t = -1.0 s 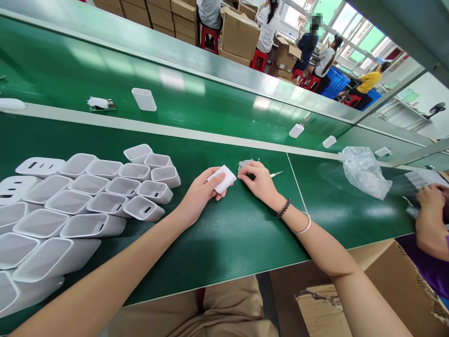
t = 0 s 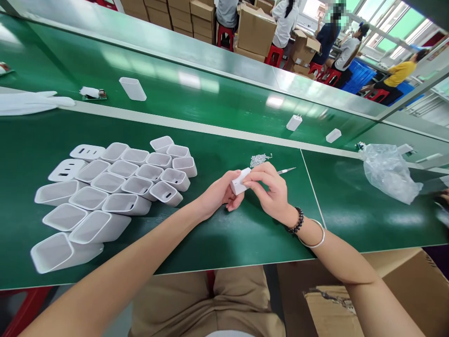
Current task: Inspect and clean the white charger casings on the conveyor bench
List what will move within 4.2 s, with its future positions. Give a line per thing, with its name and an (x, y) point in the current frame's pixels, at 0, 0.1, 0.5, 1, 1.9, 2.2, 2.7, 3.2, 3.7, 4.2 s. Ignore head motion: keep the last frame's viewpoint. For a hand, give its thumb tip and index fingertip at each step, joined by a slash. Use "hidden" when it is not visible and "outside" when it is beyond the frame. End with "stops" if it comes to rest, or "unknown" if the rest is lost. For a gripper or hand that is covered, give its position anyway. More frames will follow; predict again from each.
white charger casing: (241, 182) (241, 185) (239, 190) (241, 189) (243, 192) (243, 191) (249, 185) (253, 184) (256, 187) (252, 186)
left hand: (241, 171)/(242, 193) (244, 172)/(243, 195) (243, 172)/(244, 198) (243, 174)/(249, 191) (248, 180)/(248, 195) (248, 178)/(246, 192) (243, 172)/(240, 189) (247, 183)/(249, 184) (249, 187)/(249, 187) (248, 184)/(244, 184)
right hand: (249, 181)/(244, 186) (247, 181)/(242, 185) (244, 181)/(238, 185) (240, 183)/(242, 184) (244, 188)/(251, 188) (244, 187)/(253, 189) (243, 197)/(244, 179) (249, 184)/(247, 180) (249, 186)/(247, 184) (245, 185)/(244, 182)

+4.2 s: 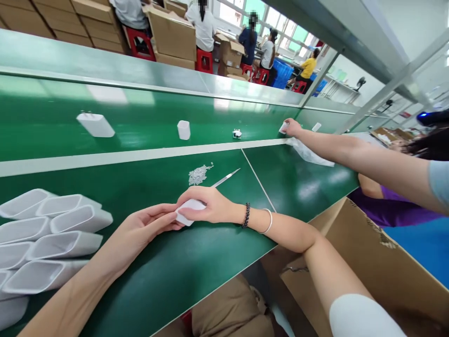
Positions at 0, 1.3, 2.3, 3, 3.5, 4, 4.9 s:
left hand: (180, 212)/(183, 210) (177, 216)/(185, 212) (177, 217)/(186, 214) (177, 213)/(175, 228) (177, 215)/(175, 228) stops
right hand: (178, 214)/(178, 210) (180, 210)/(181, 211) (183, 211)/(183, 213) (187, 211)/(184, 211) (186, 211)/(185, 210) (179, 212)/(182, 207) (179, 214)/(181, 209)

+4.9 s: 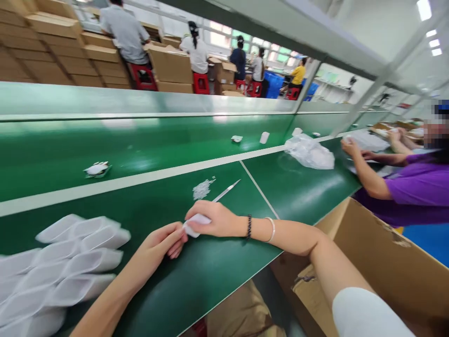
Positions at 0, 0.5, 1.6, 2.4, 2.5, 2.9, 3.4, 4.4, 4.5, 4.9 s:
white charger casing: (196, 224) (196, 224) (195, 226) (195, 224) (194, 222) (196, 223) (173, 224) (167, 225) stops
left hand: (188, 228)/(183, 245) (185, 230)/(185, 244) (189, 229)/(188, 245) (186, 229)/(183, 244) (186, 227)/(184, 243) (187, 228)/(186, 245) (171, 214)/(176, 220) (168, 215)/(169, 220) stops
right hand: (185, 228)/(187, 223) (188, 224)/(190, 224) (182, 228)/(189, 229) (183, 230)/(188, 229) (184, 231)/(186, 226) (188, 225)/(189, 226) (197, 199)/(194, 197) (212, 192)/(208, 196) stops

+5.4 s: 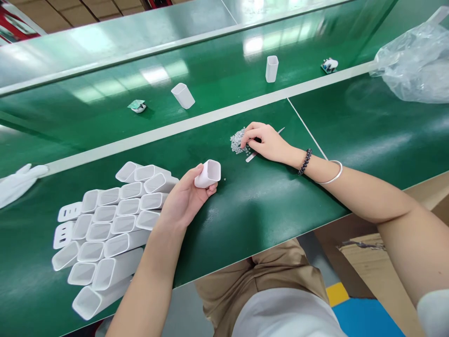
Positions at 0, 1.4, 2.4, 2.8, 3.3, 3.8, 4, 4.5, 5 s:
white charger casing: (208, 174) (208, 175) (208, 174) (209, 175) (226, 176) (224, 178) (224, 178) (223, 178) (229, 179)
left hand: (206, 165)/(209, 169) (206, 165)/(210, 170) (206, 165)/(211, 169) (207, 166)/(211, 170) (235, 177)/(226, 168) (238, 177)/(227, 173) (238, 177)/(228, 173) (237, 174)/(227, 172) (242, 177)/(231, 173)
right hand: (252, 142)/(243, 150) (253, 147)/(251, 148) (254, 143)/(249, 147) (253, 146)/(251, 147) (245, 141)/(249, 149) (222, 166)/(224, 173) (221, 166)/(223, 174) (222, 167)/(222, 173) (221, 167)/(223, 170)

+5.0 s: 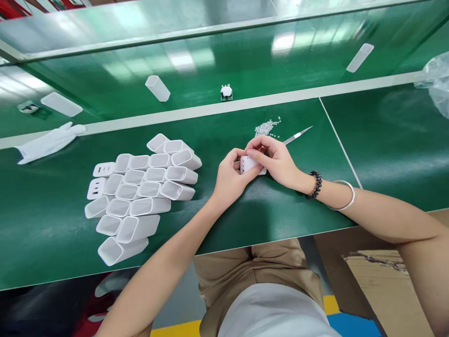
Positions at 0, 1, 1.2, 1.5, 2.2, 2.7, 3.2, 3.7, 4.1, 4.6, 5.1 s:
left hand: (264, 166)/(252, 161) (262, 170)/(256, 162) (263, 168)/(256, 163) (264, 169)/(258, 163) (241, 158)/(253, 157) (245, 163)/(253, 158) (246, 166)/(252, 159) stops
right hand: (247, 152)/(248, 155) (244, 160)/(252, 164) (244, 159)/(251, 162) (244, 160)/(251, 162) (251, 176)/(242, 158) (254, 172)/(241, 162) stops

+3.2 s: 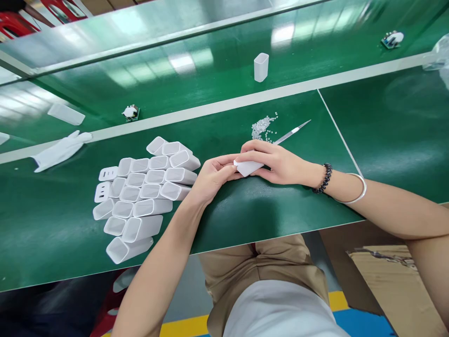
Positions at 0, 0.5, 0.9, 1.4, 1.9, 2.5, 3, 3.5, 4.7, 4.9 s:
white charger casing: (248, 168) (249, 166) (248, 165) (248, 165) (248, 166) (249, 164) (249, 163) (249, 164) (252, 181) (264, 294)
left hand: (242, 165)/(249, 157) (243, 165)/(247, 154) (241, 165)/(247, 153) (241, 166)/(246, 152) (242, 167)/(246, 154) (240, 163)/(247, 150) (240, 162)/(248, 149) (240, 162)/(247, 151) (245, 194)/(249, 183) (222, 296)/(234, 285)
right hand: (252, 171)/(235, 163) (251, 168)/(235, 163) (251, 168)/(236, 162) (252, 167)/(236, 162) (252, 168)/(237, 163) (252, 167)/(238, 159) (252, 167)/(238, 158) (253, 167)/(236, 159) (250, 187)/(239, 173) (238, 320)/(240, 289)

